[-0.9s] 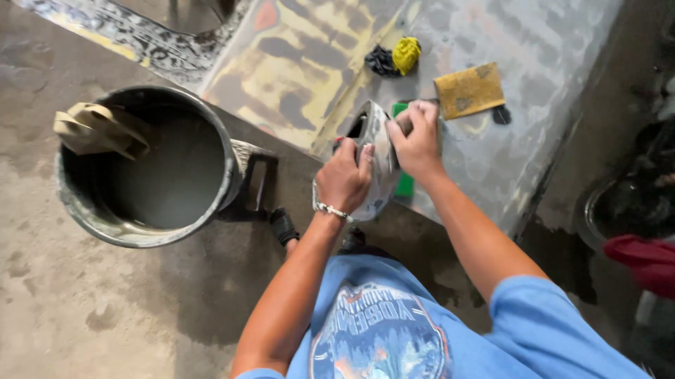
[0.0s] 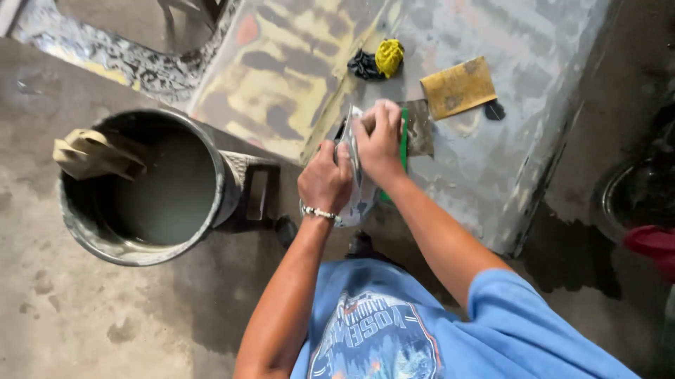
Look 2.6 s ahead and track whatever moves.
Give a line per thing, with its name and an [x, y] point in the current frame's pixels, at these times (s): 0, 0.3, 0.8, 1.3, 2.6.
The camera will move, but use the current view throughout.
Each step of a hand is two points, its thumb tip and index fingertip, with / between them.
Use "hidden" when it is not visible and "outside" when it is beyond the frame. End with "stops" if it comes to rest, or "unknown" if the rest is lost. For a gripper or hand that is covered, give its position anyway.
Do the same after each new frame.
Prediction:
gray patchy bicycle helmet: [354, 168] [350, 166] [320, 98] [318, 78] [372, 61]
yellow and black crumpled cloth bunch: [378, 60] [378, 60] [378, 60] [387, 67] [205, 173]
small dark sandpaper piece: [379, 122] [377, 121] [376, 157] hidden hidden
left hand: [341, 141]/[334, 152] [323, 135]/[320, 149] [273, 123]/[281, 129] [313, 114]/[286, 87] [211, 167]/[203, 173]
right hand: [355, 126]/[369, 113] [378, 101]/[385, 107] [380, 131]/[382, 134] [381, 96]/[392, 76] [240, 177]/[238, 170]

